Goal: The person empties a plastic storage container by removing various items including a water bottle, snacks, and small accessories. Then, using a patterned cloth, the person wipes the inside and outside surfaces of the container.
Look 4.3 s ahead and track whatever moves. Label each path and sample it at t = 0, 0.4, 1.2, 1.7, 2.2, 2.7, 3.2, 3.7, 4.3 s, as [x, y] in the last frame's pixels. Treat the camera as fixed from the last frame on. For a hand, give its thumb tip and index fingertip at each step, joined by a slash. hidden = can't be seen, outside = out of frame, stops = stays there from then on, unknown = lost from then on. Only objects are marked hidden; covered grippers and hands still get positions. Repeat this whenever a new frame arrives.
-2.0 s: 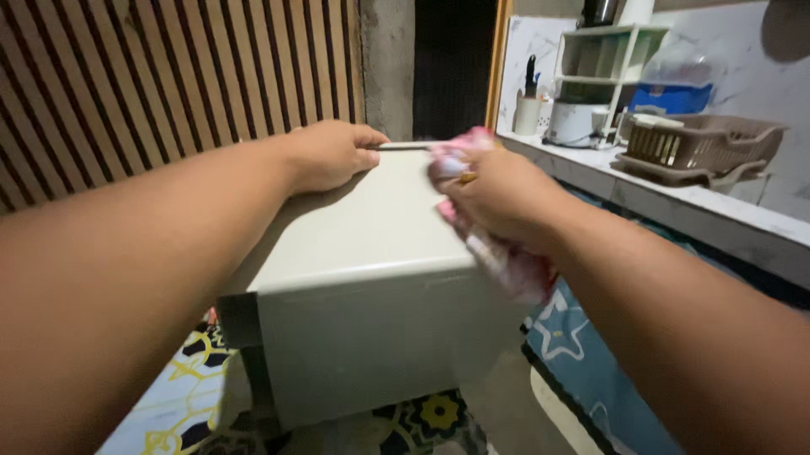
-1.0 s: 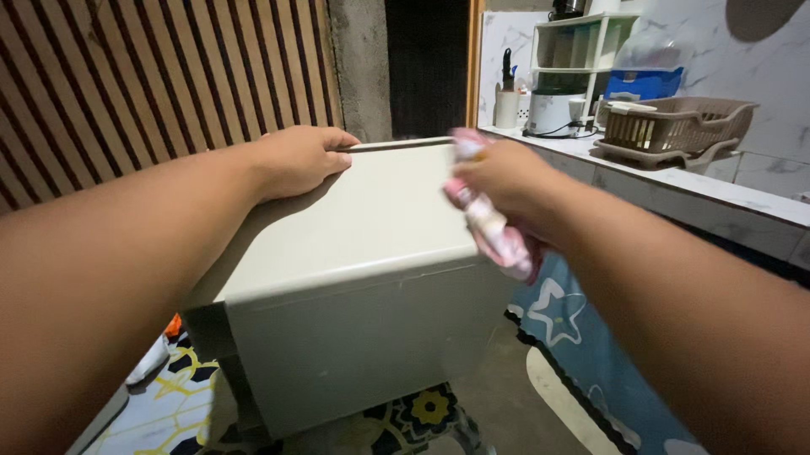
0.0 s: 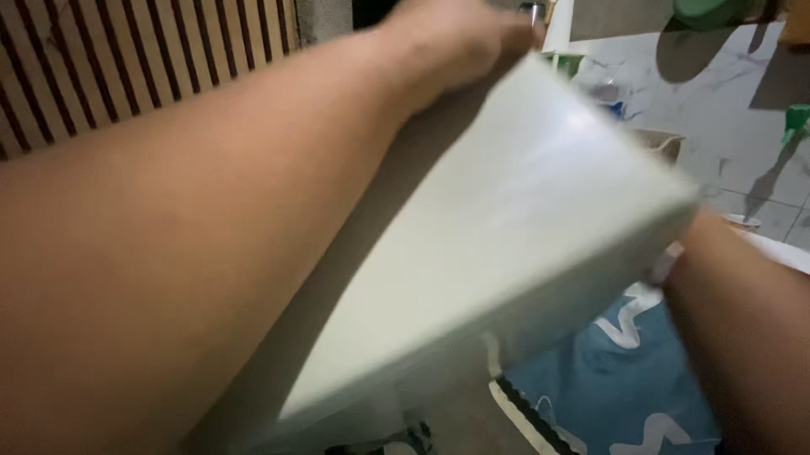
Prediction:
pale gray plastic storage container: [475, 259] [380, 237] [328, 298] [323, 288] [329, 281] [327, 282] [327, 279] [324, 289] [320, 292]
pink patterned cloth: [663, 263] [513, 146] [330, 228] [398, 216] [407, 205] [400, 208] [404, 202] [363, 232] [353, 243]
left hand: [536, 38]/[493, 62] [324, 23]/[329, 62] [257, 156]/[267, 168] [239, 168]/[265, 162] [243, 169]/[268, 161] [243, 168]/[269, 162] [244, 165]/[273, 161] [246, 173]/[274, 164] [247, 172]/[274, 166]
right hand: [559, 171]/[543, 184] [467, 93]/[477, 110] [258, 187]/[272, 185] [344, 183]/[369, 188] [352, 176]/[378, 188] [332, 178]/[364, 192] [349, 171]/[382, 185] [307, 195]/[348, 204] [294, 200]/[333, 195]

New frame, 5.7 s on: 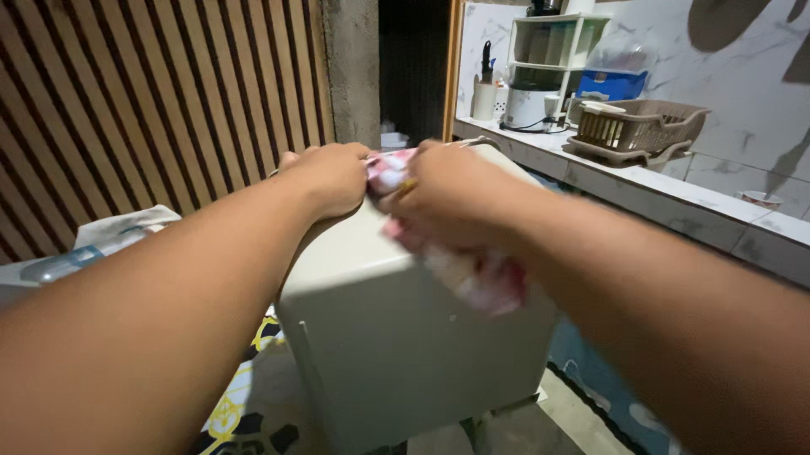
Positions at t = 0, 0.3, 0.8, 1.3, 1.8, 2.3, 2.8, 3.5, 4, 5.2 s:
pale gray plastic storage container: [415, 297] [424, 287] [421, 291] [429, 291] [432, 292] [435, 295] [424, 288] [420, 298] [466, 281] [419, 278]
pink patterned cloth: [445, 243] [500, 210] [496, 220] [475, 236] [489, 212] [500, 213] [532, 226] [594, 261] [672, 245] [520, 211]
left hand: [356, 172]/[373, 161] [357, 176]/[374, 161] [363, 170]/[373, 165] [365, 172]/[381, 158] [368, 168]/[386, 158] [380, 166]/[389, 160] [382, 164]/[388, 162] [490, 157]/[450, 153] [578, 88]/[514, 90] [373, 159]/[357, 173]
right hand: [409, 209]/[431, 201] [473, 201]/[484, 191] [456, 201]/[470, 200] [422, 193]/[422, 184] [448, 189]/[458, 183] [461, 193]/[489, 190] [556, 151]/[580, 126] [567, 196]/[559, 215] [659, 176]/[642, 194] [467, 188]/[474, 196]

